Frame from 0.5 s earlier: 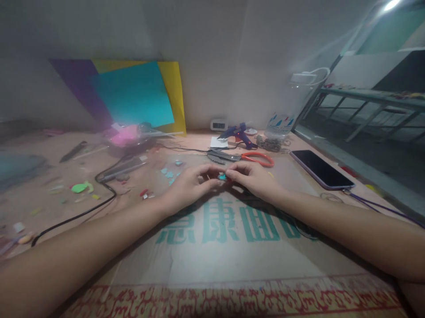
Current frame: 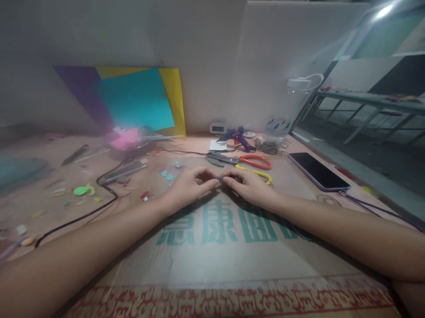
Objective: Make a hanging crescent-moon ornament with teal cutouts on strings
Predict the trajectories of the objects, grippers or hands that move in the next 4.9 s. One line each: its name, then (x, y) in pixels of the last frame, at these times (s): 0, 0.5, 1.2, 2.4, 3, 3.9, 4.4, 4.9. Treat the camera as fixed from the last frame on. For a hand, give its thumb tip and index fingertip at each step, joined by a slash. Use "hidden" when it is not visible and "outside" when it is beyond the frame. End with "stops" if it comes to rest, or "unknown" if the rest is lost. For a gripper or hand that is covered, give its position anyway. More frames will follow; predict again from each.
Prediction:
small teal cutout: (216, 181) (211, 182) (211, 182) (205, 179) (189, 165) stops
left hand: (219, 181)/(218, 181) (206, 167)/(211, 170) (174, 156)/(179, 158) (206, 180)/(212, 177) (179, 160)/(184, 156) (188, 166)/(194, 166) (180, 166)/(184, 163) (186, 166)/(192, 167)
right hand: (224, 179)/(220, 183) (225, 179)/(220, 178) (224, 185)/(220, 185) (224, 190)/(218, 192) stops

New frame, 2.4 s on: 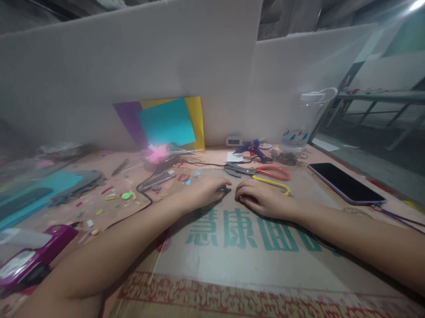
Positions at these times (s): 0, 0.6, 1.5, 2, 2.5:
small teal cutout: (224, 188) (210, 176) stops
left hand: (225, 189)/(230, 187) (200, 172)/(204, 168) (208, 177)/(213, 176) (201, 177)/(204, 174) (206, 176)/(212, 177)

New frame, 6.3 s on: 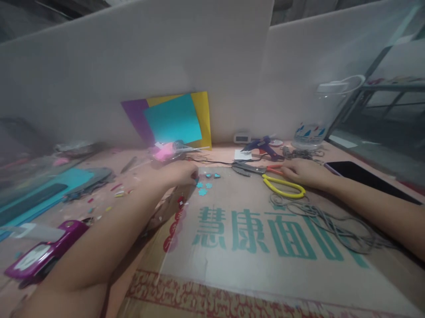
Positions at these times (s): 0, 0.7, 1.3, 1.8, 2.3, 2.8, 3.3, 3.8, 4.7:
small teal cutout: (196, 178) (237, 183) (243, 190) (240, 193) (242, 194) stops
grey string: (325, 223) (325, 223) (325, 223) (325, 223) (341, 228) (318, 244) (316, 244) (317, 241) (309, 242)
left hand: (193, 183)/(195, 181) (235, 181)/(235, 181) (243, 193)/(243, 188) (240, 189)/(239, 191) (245, 191)/(242, 191) stops
right hand: (281, 169)/(277, 170) (281, 168)/(280, 173) (281, 169)/(281, 175) (294, 175)/(296, 177) (317, 213)/(320, 210) (292, 202)/(300, 206) (298, 195)/(299, 194) (295, 198)/(298, 197) (306, 196)/(299, 194)

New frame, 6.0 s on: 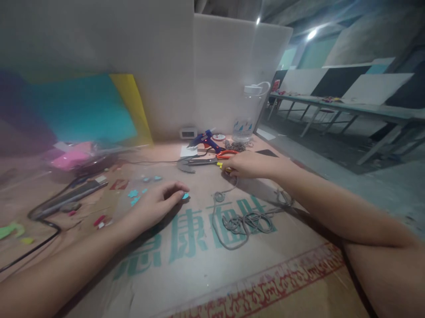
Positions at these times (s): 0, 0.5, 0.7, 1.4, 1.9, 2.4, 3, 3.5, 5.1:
grey string: (244, 222) (235, 226) (227, 228) (242, 221) (237, 225) (224, 224) (225, 226) (225, 225) (241, 214)
smartphone with purple case and lanyard: (268, 155) (268, 155) (268, 155) (268, 155) (268, 155) (268, 155) (268, 155) (268, 155) (250, 163)
left hand: (184, 192)/(187, 193) (185, 191)/(189, 194) (183, 192)/(190, 195) (183, 194)/(190, 196) (182, 193)/(191, 196) (182, 194)/(193, 195) (189, 194)/(191, 200) (184, 190)/(193, 188) (183, 190)/(190, 188)
right hand: (233, 174)/(228, 175) (203, 180)/(206, 181) (192, 189)/(195, 188) (227, 171)/(225, 174) (207, 173)/(210, 174) (192, 186)/(194, 182) (194, 196)/(192, 192) (196, 182)/(192, 186) (256, 177)/(250, 153)

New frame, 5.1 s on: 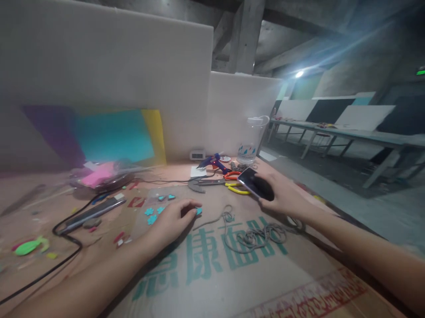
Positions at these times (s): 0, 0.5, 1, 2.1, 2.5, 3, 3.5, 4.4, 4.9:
grey string: (252, 237) (252, 237) (252, 237) (252, 237) (252, 237) (252, 237) (252, 237) (199, 226) (201, 216)
smartphone with purple case and lanyard: (256, 185) (253, 199) (255, 200) (249, 194) (251, 196) (265, 188) (278, 182) (286, 186) (286, 186)
left hand: (197, 209)/(201, 208) (198, 210)/(201, 208) (199, 210)/(199, 209) (198, 211)/(200, 210) (199, 212)/(201, 210) (198, 212)/(201, 210) (198, 211)/(201, 206) (192, 205)/(197, 206) (200, 207)/(201, 219)
right hand: (263, 199)/(256, 176) (255, 204)/(251, 179) (266, 190)/(256, 184) (250, 209)/(251, 177) (258, 210)/(254, 179) unknown

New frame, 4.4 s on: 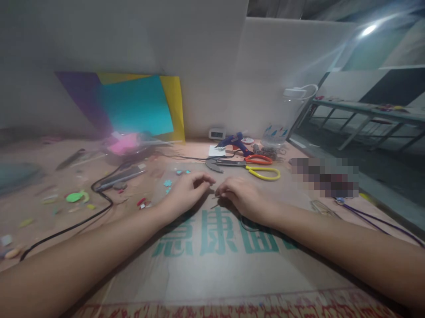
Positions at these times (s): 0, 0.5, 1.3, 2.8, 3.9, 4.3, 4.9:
grey string: (216, 204) (220, 195) (220, 192) (258, 222) (258, 225) stops
left hand: (209, 183)/(214, 185) (218, 185)/(218, 198) (217, 191)/(217, 195) (216, 189)/(211, 196) (216, 188)/(212, 194) (216, 189)/(211, 196) (213, 186)/(215, 188)
right hand: (221, 194)/(219, 196) (227, 184)/(224, 189) (222, 193)/(215, 182) (220, 190)/(220, 190) (217, 193)/(213, 181) (219, 189)/(217, 189) (223, 186)/(222, 187)

